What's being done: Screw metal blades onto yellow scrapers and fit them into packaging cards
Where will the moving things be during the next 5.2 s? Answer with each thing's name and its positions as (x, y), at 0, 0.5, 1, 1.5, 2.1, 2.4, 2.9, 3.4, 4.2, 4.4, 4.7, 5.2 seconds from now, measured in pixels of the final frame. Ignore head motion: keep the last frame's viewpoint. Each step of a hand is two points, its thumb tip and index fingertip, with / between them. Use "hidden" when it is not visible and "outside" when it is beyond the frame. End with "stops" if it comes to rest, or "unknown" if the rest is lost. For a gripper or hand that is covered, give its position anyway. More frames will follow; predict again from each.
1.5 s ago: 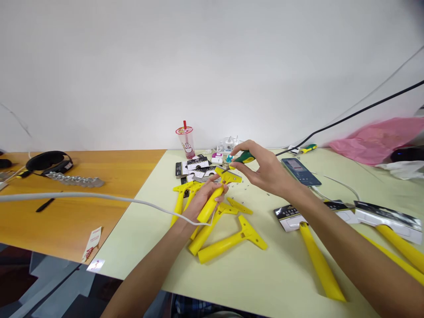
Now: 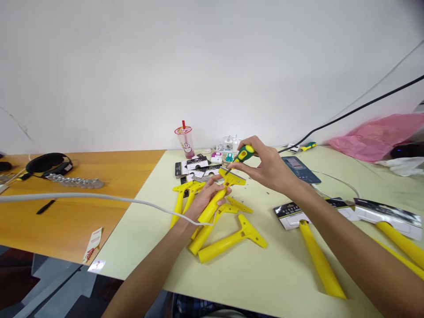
green and yellow screwdriver: (241, 156) (246, 150) (248, 149) (246, 151) (247, 154) (242, 154) (247, 153) stops
yellow scraper with blade: (215, 201) (214, 199) (211, 194) stops
left hand: (225, 186)/(221, 176) (222, 183)/(217, 174) (217, 180)/(211, 172) stops
right hand: (230, 165)/(238, 152) (235, 160)/(241, 143) (236, 161)/(243, 143) (234, 162)/(241, 144) (234, 161)/(239, 144) (236, 160)/(234, 149) (235, 161)/(239, 142) (238, 159)/(238, 153) (237, 164)/(236, 151) (236, 162)/(240, 153) (235, 161)/(239, 153) (232, 165)/(244, 153)

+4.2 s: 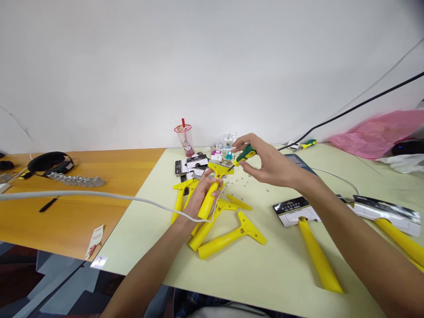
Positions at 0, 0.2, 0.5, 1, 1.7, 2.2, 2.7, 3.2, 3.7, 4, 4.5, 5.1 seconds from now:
green and yellow screwdriver: (244, 155) (244, 154) (244, 153) (245, 153) (234, 129) (204, 154) (213, 143) (359, 80) (305, 137) (278, 157) (284, 154) (293, 146)
yellow scraper with blade: (211, 192) (211, 192) (211, 191) (211, 191) (186, 180) (166, 180) (169, 178) (205, 116) (216, 119) (212, 116) (232, 130) (237, 140)
black and white packaging card: (196, 160) (196, 160) (196, 160) (196, 160) (196, 160) (196, 160) (201, 148) outside (265, 130) (246, 157) (238, 169) (246, 170)
left hand: (218, 179)/(212, 168) (218, 179)/(211, 169) (217, 179)/(211, 168) (217, 178)/(211, 169) (190, 167)/(185, 158) (165, 170)/(162, 156) (168, 166)/(166, 157) (217, 126)/(208, 90) (223, 92)/(221, 85) (213, 90)/(202, 81) (242, 119)/(234, 109) (234, 120)/(229, 114)
right hand: (236, 162)/(235, 149) (235, 159)/(239, 151) (234, 159)/(238, 151) (231, 163)/(243, 151) (221, 131)/(229, 123) (200, 162)/(202, 156) (211, 149)/(212, 147) (318, 64)/(335, 78) (297, 143)/(294, 142) (287, 165)/(269, 164) (278, 160)/(273, 162) (292, 152)/(273, 145)

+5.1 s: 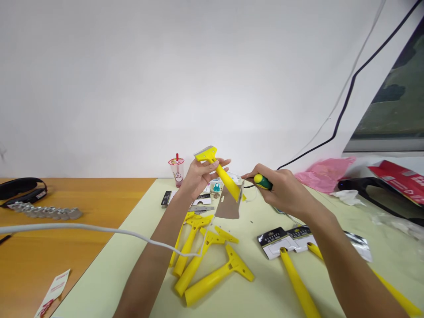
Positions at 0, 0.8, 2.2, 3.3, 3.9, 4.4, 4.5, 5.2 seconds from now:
green and yellow screwdriver: (262, 182) (264, 182) (265, 175) (262, 190) (316, 269) (298, 241) (294, 238) (301, 246)
yellow scraper with blade: (223, 176) (223, 169) (237, 196) (235, 188) (288, 254) (280, 226) (276, 223) (286, 238)
black and white packaging card: (231, 200) (229, 172) (232, 175) (233, 183) (269, 219) (263, 205) (259, 202) (272, 231)
left hand: (221, 162)/(217, 157) (220, 160)/(220, 158) (236, 185)/(234, 176) (222, 187)/(225, 178) (263, 225)/(271, 207) unknown
right hand: (263, 187)/(249, 180) (261, 178)/(251, 173) (246, 172)/(252, 174) (244, 200)/(245, 198) (282, 253)/(282, 247) (271, 231)/(277, 213) (268, 228)/(274, 209) (287, 236)/(293, 243)

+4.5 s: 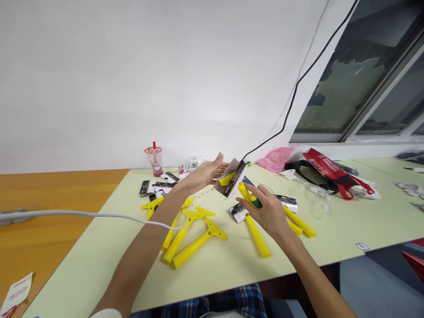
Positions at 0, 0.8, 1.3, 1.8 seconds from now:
green and yellow screwdriver: (255, 201) (259, 206) (253, 209) (255, 226)
yellow scraper with blade: (244, 193) (250, 200) (245, 203) (246, 221)
black and white packaging card: (232, 178) (241, 196) (233, 194) (238, 207)
left hand: (226, 156)/(237, 168) (230, 194)/(254, 177) (242, 182)/(237, 173) (242, 209)/(240, 202)
right hand: (238, 198)/(243, 184) (251, 200)/(254, 205) (240, 210)/(251, 207) (245, 225)/(252, 225)

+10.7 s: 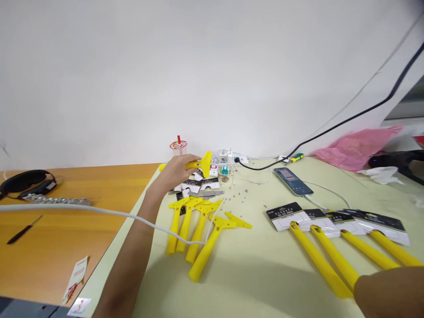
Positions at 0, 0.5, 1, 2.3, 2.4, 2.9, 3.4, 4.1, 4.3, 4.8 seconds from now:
green and yellow screwdriver: hidden hidden (223, 178) (207, 197) (207, 195) (242, 158) (261, 155) (261, 155) (263, 151) (254, 158)
yellow scraper handle: (191, 165) (180, 175) hidden (185, 169) (185, 169) (179, 166) (187, 178) (191, 184) (194, 184) (199, 186)
metal scraper blade: (209, 193) (209, 193) (209, 193) (202, 176) (203, 174) (208, 156) (228, 162) (231, 163) (231, 158) (226, 152)
yellow plastic clamp plate: (207, 205) (207, 205) (207, 205) (202, 203) (202, 201) (216, 166) (222, 172) (231, 171) (231, 166) (225, 156)
left hand: (197, 168)/(202, 161) (186, 179)/(186, 174) unknown

